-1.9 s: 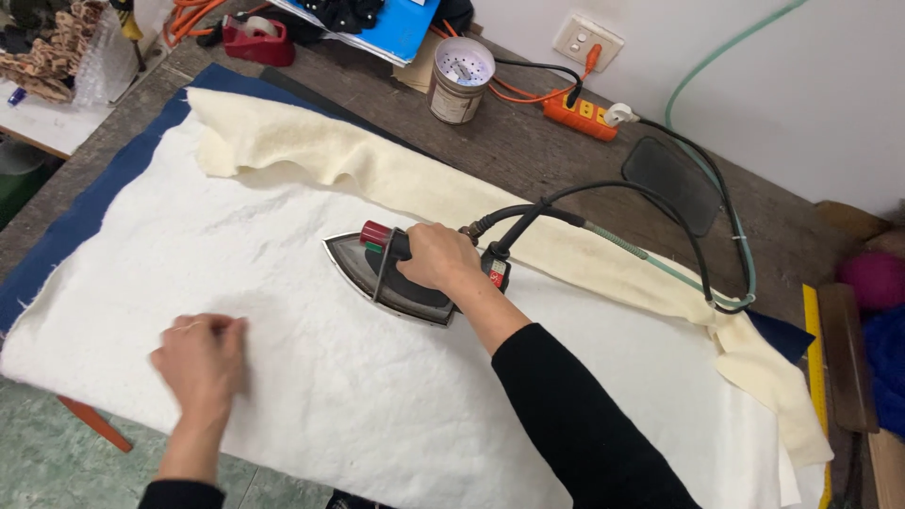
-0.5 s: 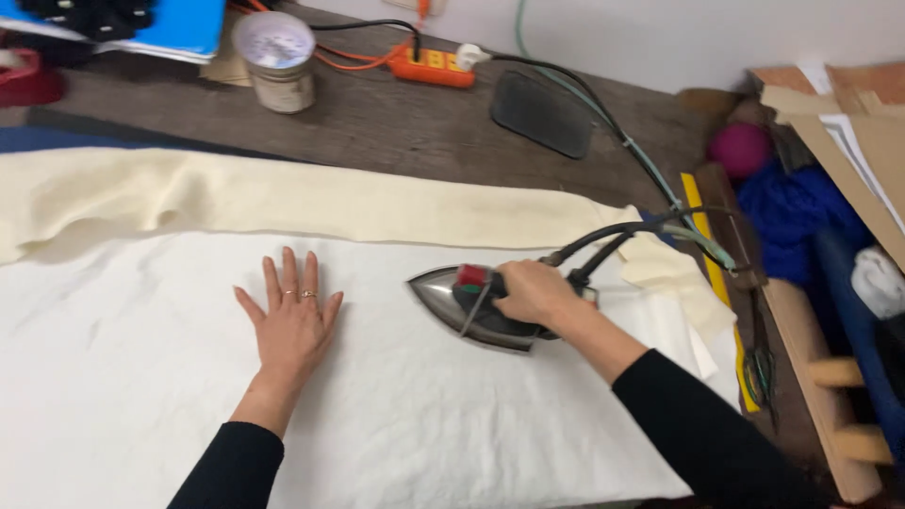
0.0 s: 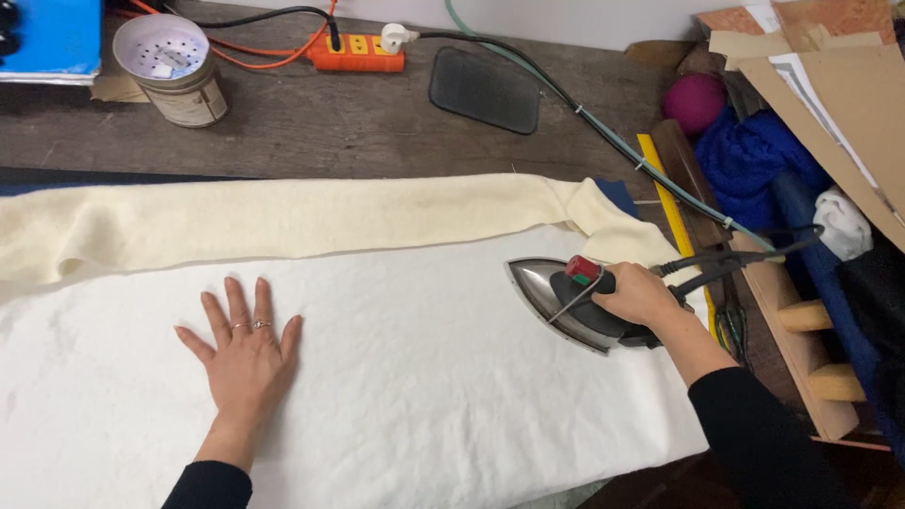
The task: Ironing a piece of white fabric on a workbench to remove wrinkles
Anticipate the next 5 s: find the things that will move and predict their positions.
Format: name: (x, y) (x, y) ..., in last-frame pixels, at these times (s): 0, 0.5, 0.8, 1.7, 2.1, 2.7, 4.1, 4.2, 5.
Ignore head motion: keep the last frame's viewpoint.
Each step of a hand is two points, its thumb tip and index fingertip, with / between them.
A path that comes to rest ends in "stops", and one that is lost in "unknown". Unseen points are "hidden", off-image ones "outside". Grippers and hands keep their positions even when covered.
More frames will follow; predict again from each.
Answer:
steam iron with black handle: (591, 304) (579, 319) (571, 336) (547, 346) (499, 349) (465, 355) (373, 356) (356, 359) (326, 360)
left hand: (299, 315)/(261, 282) (298, 317)/(261, 277) (301, 350)/(274, 304) (294, 365)/(268, 319) (294, 365)/(268, 319) (294, 364)/(268, 319) (264, 380)/(227, 335) (238, 388)/(197, 343) (216, 373)/(184, 330)
right hand: (594, 292)/(595, 289) (594, 320)/(593, 320) (589, 338)/(584, 336) (561, 345)/(563, 344) (509, 348)/(515, 344) (469, 356)/(476, 355) (374, 351)/(378, 345) (361, 355)/(363, 348) (317, 359)/(344, 323)

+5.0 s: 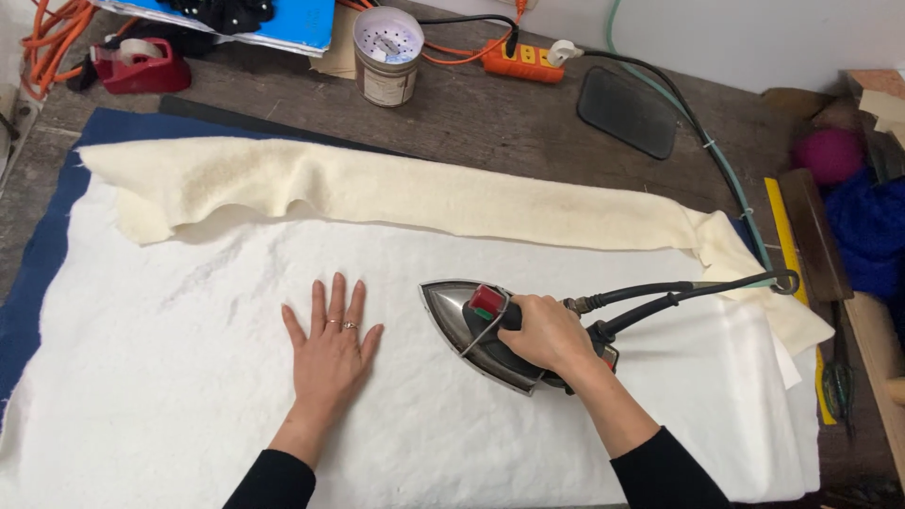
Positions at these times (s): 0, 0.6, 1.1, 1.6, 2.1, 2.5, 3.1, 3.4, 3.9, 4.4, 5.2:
steam iron with black handle: (499, 335) (370, 312) (349, 310) (437, 338) (594, 366) (588, 363) (489, 315) (423, 286) (405, 289) (393, 345) (472, 345)
left hand: (381, 327)/(361, 285) (293, 338)/(258, 302) (279, 339)/(251, 305) (284, 339)/(254, 304) (323, 327)/(297, 289) (435, 320)/(421, 278) (406, 320)/(379, 277) (322, 324)/(290, 286) (298, 322)/(276, 289) (280, 322)/(266, 289) (310, 320)/(283, 286)
right hand: (499, 332)/(513, 306) (356, 298)/(379, 291) (337, 299)/(361, 284) (441, 339)/(452, 326) (607, 372)/(615, 370) (600, 366)/(600, 354) (484, 305)/(497, 303) (423, 273)/(439, 269) (402, 281)/(418, 270) (398, 348)/(410, 343) (475, 347)/(485, 335)

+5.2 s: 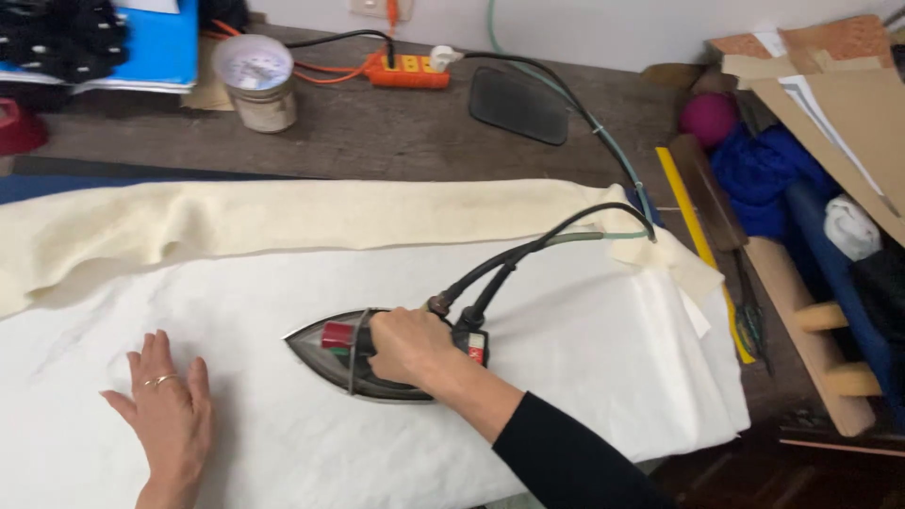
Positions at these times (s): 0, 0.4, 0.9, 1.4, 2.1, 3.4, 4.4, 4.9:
steam iron with black handle: (376, 355) (553, 333) (624, 348) (549, 338) (335, 352) (646, 349) stops
left hand: (200, 363)/(164, 332) (386, 334)/(362, 290) (386, 331)/(362, 289) (352, 345)/(328, 303) (132, 411)/(85, 380) (346, 332)/(315, 295) (135, 239)/(142, 231) (130, 283)/(139, 271)
right hand: (378, 357)/(389, 342) (563, 325)/(568, 320) (639, 343)/(637, 344) (559, 337)/(561, 334) (326, 354)/(338, 346) (651, 331)/(658, 340) (615, 199)/(610, 201) (595, 242)/(593, 216)

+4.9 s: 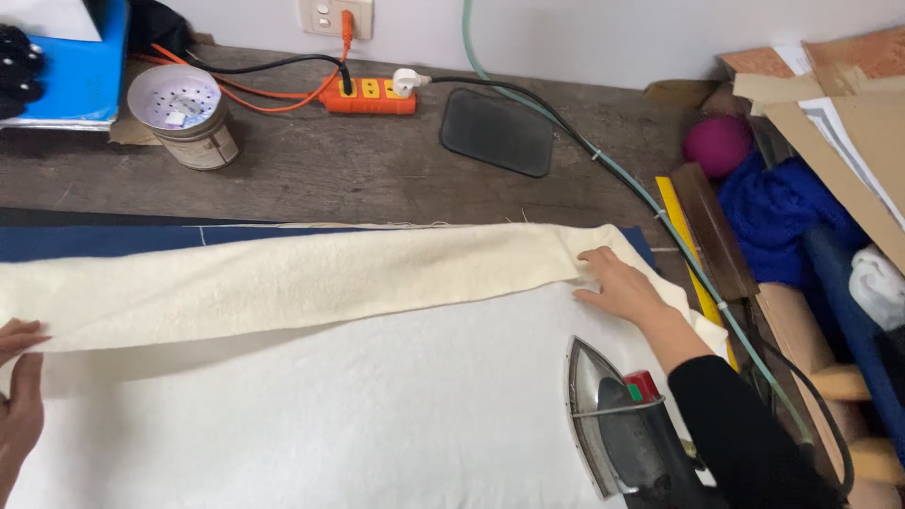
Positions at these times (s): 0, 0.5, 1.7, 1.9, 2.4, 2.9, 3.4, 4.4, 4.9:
steam iron with black handle: (626, 424) (626, 424) (623, 447) (607, 454) (521, 471) (446, 479) (328, 498) outside outside
white fabric with cream backing: (325, 385) (328, 398) (304, 424) stops
left hand: (33, 347)/(45, 334) (12, 429)/outside (381, 485)/(362, 431) (381, 485)/(362, 431) (351, 501)/(330, 448) outside/(211, 460) outside/(162, 480) outside outside
right hand: (580, 293)/(581, 263) (641, 310)/(627, 295) (610, 422)/(638, 449) (596, 446)/(613, 450) (501, 491)/(540, 478) (410, 504)/(465, 489) outside outside outside

